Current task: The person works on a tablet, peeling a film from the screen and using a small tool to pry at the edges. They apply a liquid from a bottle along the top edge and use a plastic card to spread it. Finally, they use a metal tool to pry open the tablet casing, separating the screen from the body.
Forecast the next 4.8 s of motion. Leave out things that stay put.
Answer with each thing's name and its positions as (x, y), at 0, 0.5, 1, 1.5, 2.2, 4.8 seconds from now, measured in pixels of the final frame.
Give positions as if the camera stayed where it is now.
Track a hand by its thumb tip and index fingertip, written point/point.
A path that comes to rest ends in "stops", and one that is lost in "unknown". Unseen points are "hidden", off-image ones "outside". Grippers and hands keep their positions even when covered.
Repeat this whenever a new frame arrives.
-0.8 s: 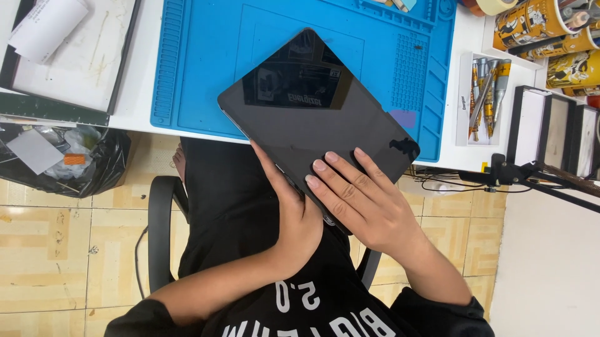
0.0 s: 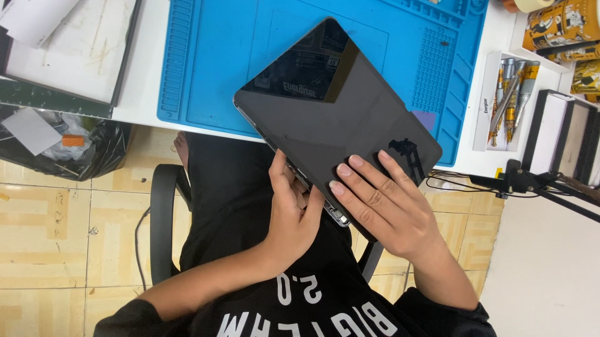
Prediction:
black tablet screen panel: (337, 126) (336, 126) (335, 125) (333, 122) (333, 119) (388, 104)
left hand: (320, 184)/(287, 141) (288, 180)/(248, 141) (260, 123)/(269, 82) (239, 91)/(269, 87) (251, 84)/(272, 85) unknown
right hand: (347, 196)/(334, 185) (345, 194)/(332, 185) (345, 189)/(331, 183) (344, 187)/(332, 181) (344, 185)/(334, 182) (420, 177)/(415, 169)

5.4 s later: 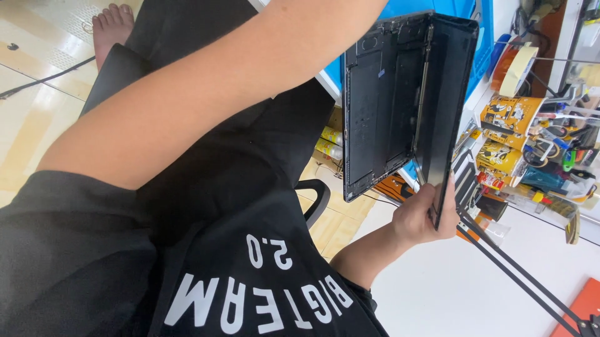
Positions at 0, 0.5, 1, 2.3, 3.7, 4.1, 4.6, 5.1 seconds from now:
black tablet screen panel: (448, 120) (439, 116) (455, 125) (502, 141) (474, 137) (484, 131) (485, 122) (484, 119)
tablet body with battery: (382, 105) (382, 105) (382, 105) (385, 134) (403, 113) (398, 105) (398, 103) (398, 100)
right hand: (436, 187)/(445, 179) (430, 188)/(441, 182) (444, 186)/(465, 183) (492, 181)/(505, 172) (497, 201)/(529, 191) (515, 185)/(532, 170) (517, 175)/(517, 169) (522, 172)/(533, 153)

